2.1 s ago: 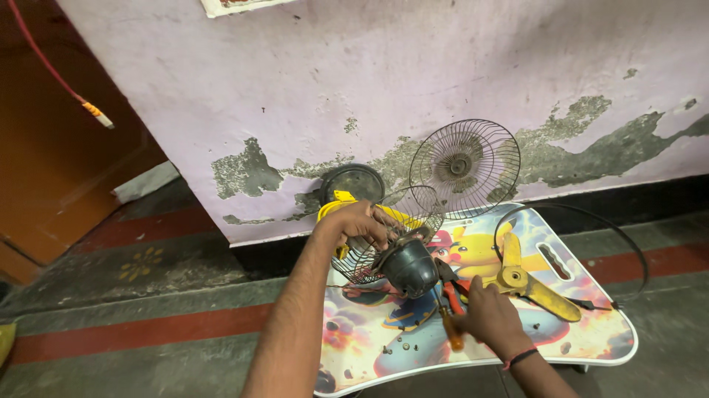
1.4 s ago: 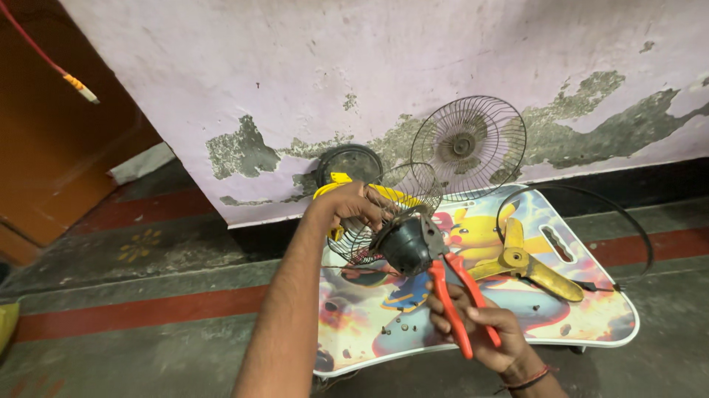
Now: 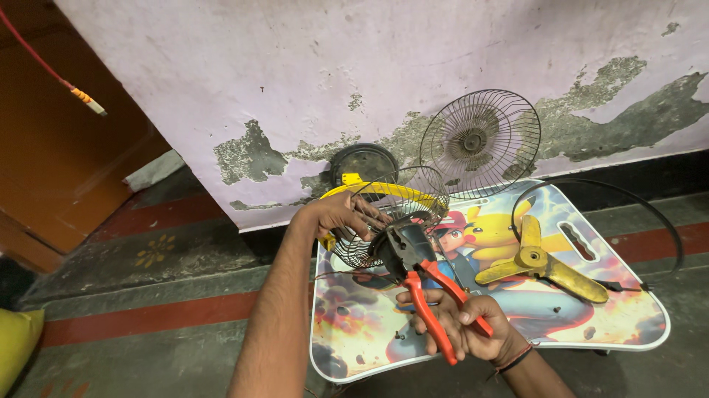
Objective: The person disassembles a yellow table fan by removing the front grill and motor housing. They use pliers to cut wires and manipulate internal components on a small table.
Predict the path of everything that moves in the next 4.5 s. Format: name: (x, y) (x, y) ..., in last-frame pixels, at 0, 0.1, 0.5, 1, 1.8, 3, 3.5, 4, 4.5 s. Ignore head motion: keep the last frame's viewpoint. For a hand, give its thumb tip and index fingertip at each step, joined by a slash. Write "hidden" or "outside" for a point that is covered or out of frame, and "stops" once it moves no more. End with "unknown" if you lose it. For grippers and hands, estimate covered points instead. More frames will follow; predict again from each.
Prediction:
red-handled pliers: (424, 276) (424, 275) (428, 279) (431, 279) (441, 279) (463, 263) (478, 268) stops
left hand: (363, 242)/(385, 223) (363, 241)/(385, 223) (373, 238)/(392, 222) (377, 234)/(396, 219) (379, 236)/(399, 221) (379, 232)/(398, 218) (382, 230)/(399, 218) stops
right hand: (470, 316)/(403, 299) (468, 317)/(402, 297) (449, 330)/(419, 293) (465, 326)/(413, 300) (474, 318)/(415, 291) (457, 277)/(477, 263) (408, 228)/(415, 228) (407, 234)/(412, 232) (410, 230)/(417, 232)

